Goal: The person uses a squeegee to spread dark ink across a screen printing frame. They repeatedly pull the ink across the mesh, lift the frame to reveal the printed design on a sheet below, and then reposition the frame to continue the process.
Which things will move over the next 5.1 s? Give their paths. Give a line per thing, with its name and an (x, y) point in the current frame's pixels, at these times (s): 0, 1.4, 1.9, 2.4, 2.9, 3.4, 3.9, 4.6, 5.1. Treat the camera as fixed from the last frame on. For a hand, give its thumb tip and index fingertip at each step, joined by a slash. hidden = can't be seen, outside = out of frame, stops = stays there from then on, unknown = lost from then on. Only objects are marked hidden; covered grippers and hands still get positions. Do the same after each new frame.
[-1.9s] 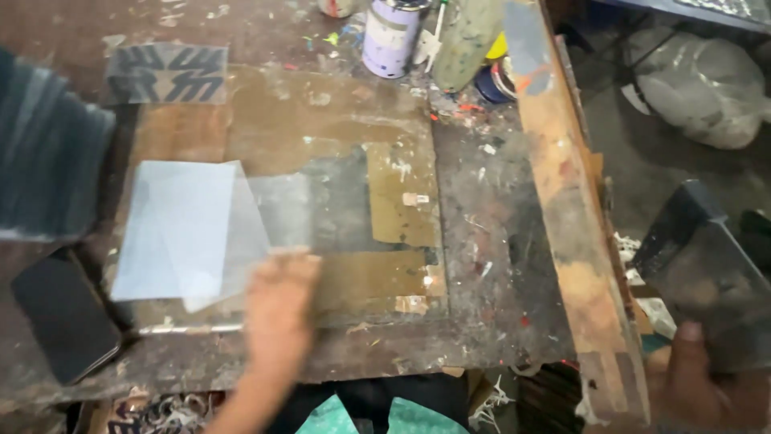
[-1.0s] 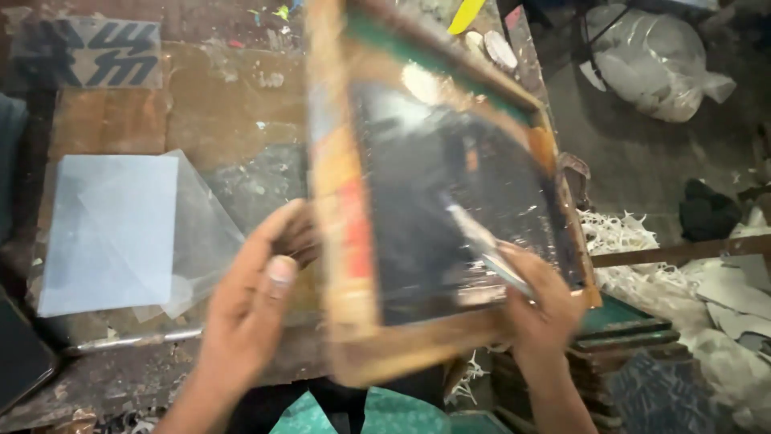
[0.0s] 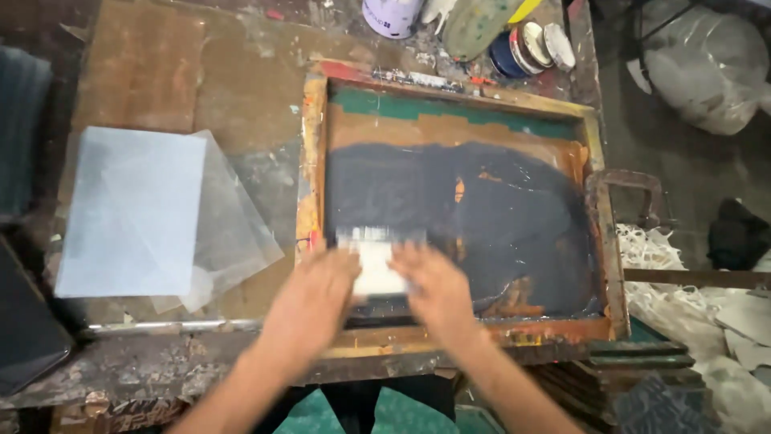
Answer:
wooden screen printing frame: (458, 211) hidden (617, 200) (631, 222) (487, 225) (472, 236) (462, 210) (504, 219) (562, 204)
ink-stained squeegee: (379, 263) hidden (746, 281) (762, 298) (511, 295) (400, 267) (383, 298) (503, 334) (625, 308)
clear plastic sheet: hidden (245, 91) outside outside outside outside hidden hidden hidden
clear plastic sheet: (207, 221) (207, 221) (369, 255) (405, 214) hidden hidden hidden hidden (398, 216)
left hand: (357, 296)/(356, 265) (230, 199)/(229, 197) (421, 349)/(402, 285) (449, 309)/(434, 243) (343, 286)/(339, 240) (346, 244)/(331, 214) (366, 334)/(358, 297) (350, 343)/(345, 289) (340, 253)/(331, 257)

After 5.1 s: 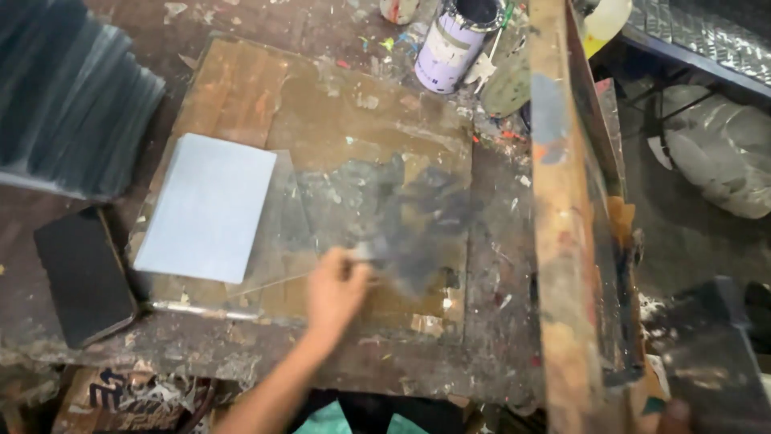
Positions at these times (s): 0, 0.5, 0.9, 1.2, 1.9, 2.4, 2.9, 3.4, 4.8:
wooden screen printing frame: (567, 240) (602, 238) (602, 260) (614, 274) (462, 251) (473, 251) (478, 243) (478, 243) hidden
ink-stained squeegee: (621, 337) (721, 329) (744, 360) (749, 359) (562, 233) (500, 320) (413, 203) (399, 337) hidden
clear plastic sheet: (422, 229) (232, 41) (232, 41) (232, 41) (232, 41) (232, 41) hidden hidden hidden
clear plastic sheet: (275, 227) (310, 221) (419, 193) (412, 257) hidden hidden hidden hidden (201, 36)
left hand: (359, 265)/(351, 268) (366, 311)/(336, 251) (459, 281)/(445, 230) (443, 378)/(442, 307) (325, 257)/(324, 239) (343, 280)/(326, 252) (398, 222)/(397, 198) (365, 359)/(361, 303) (258, 263)/(231, 222)

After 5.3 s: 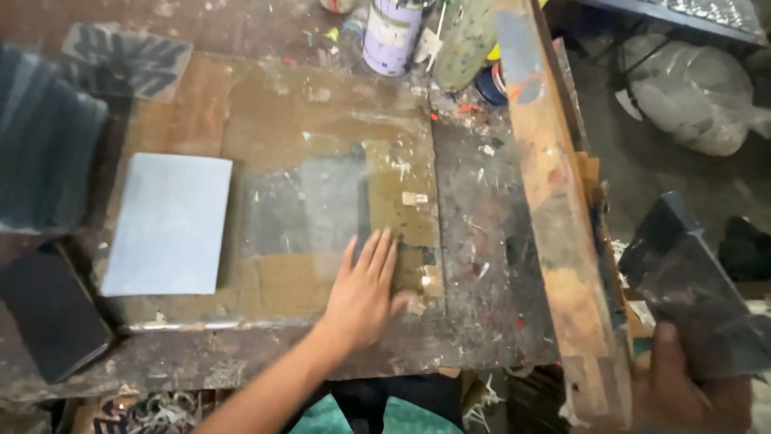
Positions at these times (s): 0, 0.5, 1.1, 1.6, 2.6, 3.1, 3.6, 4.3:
wooden screen printing frame: (564, 211) (576, 226) (444, 227) (444, 221) (481, 198) hidden hidden (593, 216)
ink-stained squeegee: (687, 277) (693, 285) (417, 321) (372, 205) (525, 299) hidden hidden (713, 281)
clear plastic sheet: (349, 223) (378, 245) hidden hidden hidden (303, 200) (115, 63) (115, 63)
clear plastic sheet: hidden hidden hidden hidden hidden hidden (204, 256) (388, 238)
left hand: (411, 292)/(391, 236) (425, 356)/(416, 293) (312, 271)/(298, 251) (358, 230)/(355, 203) (402, 317)/(383, 270) (252, 238)/(251, 237) (215, 317)/(219, 281) (440, 327)/(424, 266)
right hand: (707, 349)/(729, 329) (670, 342)/(687, 320) (451, 344)/(430, 315) (401, 228)/(382, 202) (516, 330)/(533, 322) unknown

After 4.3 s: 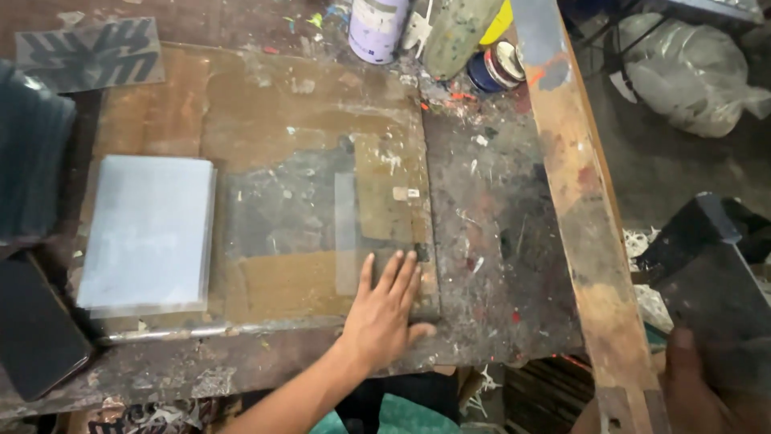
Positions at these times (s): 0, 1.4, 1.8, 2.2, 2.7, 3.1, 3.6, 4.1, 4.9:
wooden screen printing frame: (588, 211) (444, 222) (442, 213) (442, 213) (449, 208) (497, 173) (525, 182) (548, 189) (525, 196)
ink-stained squeegee: (708, 277) (448, 295) (369, 184) (369, 307) (399, 324) (588, 278) (639, 269) (680, 261) (630, 257)
clear plastic sheet: (379, 235) hidden hidden hidden hidden (402, 264) (146, 61) (75, 23) (75, 23)
clear plastic sheet: hidden hidden hidden hidden hidden hidden hidden (273, 225) (376, 221)
left hand: (433, 326)/(416, 264) (313, 279)/(293, 252) (351, 209)/(349, 183) (341, 341)/(346, 309) (302, 299)/(279, 261) (417, 271)/(416, 259) (177, 200)/(160, 182) (318, 296)/(312, 266) (404, 304)/(397, 253)
right hand: (680, 338)/(695, 319) (469, 318)/(461, 291) (396, 209)/(378, 185) (399, 329)/(380, 302) (425, 347)/(410, 322) (555, 314)/(576, 308) unknown

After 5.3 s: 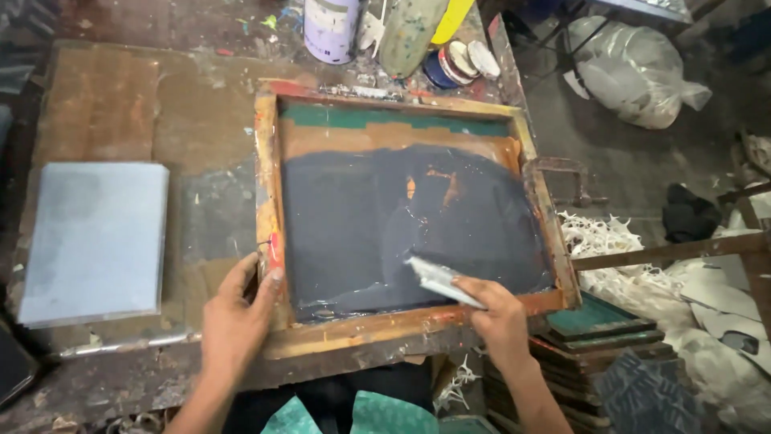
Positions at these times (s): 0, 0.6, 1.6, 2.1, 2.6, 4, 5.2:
wooden screen printing frame: (407, 217) (411, 214) (431, 190) (488, 175) (541, 162) (409, 211) (413, 219)
ink-stained squeegee: (446, 283) (336, 208) (499, 280) (564, 255) (641, 226) (451, 276) (365, 324)
clear plastic sheet: hidden hidden hidden (267, 222) (26, 64) (26, 64) hidden
left hand: (276, 274)/(255, 255) (321, 232)/(315, 208) (387, 316)/(350, 257) (216, 266)/(214, 267) (167, 325)/(152, 295) (280, 272)/(264, 253) (273, 307)/(250, 276)
right hand: (471, 303)/(460, 276) (365, 231)/(347, 207) (496, 309)/(510, 302) unknown

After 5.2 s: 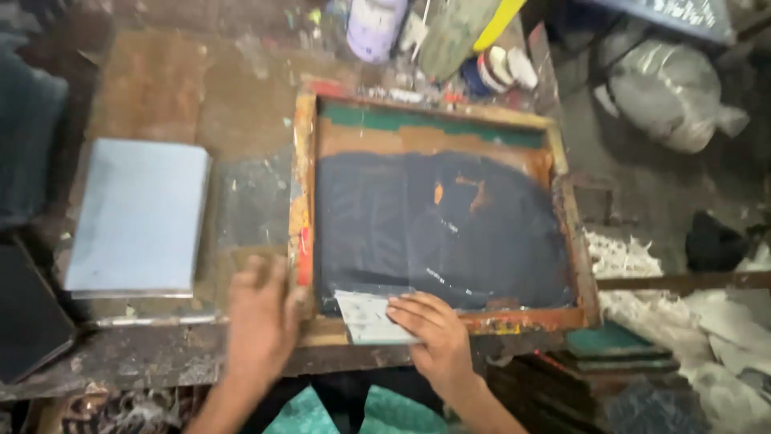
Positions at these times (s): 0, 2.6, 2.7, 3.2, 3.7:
wooden screen printing frame: (436, 217) (580, 215) (552, 216) (441, 217) (448, 222)
ink-stained squeegee: (379, 317) (693, 281) (661, 273) (454, 293) (372, 191)
left hand: (291, 291)/(271, 259) (425, 336)/(416, 271) (425, 336)/(414, 277) (312, 261)/(287, 237) (357, 214)/(357, 191)
right hand: (415, 338)/(393, 309) (700, 256)/(707, 243) (668, 258)/(676, 245) (478, 317)/(468, 290) (395, 216)/(381, 192)

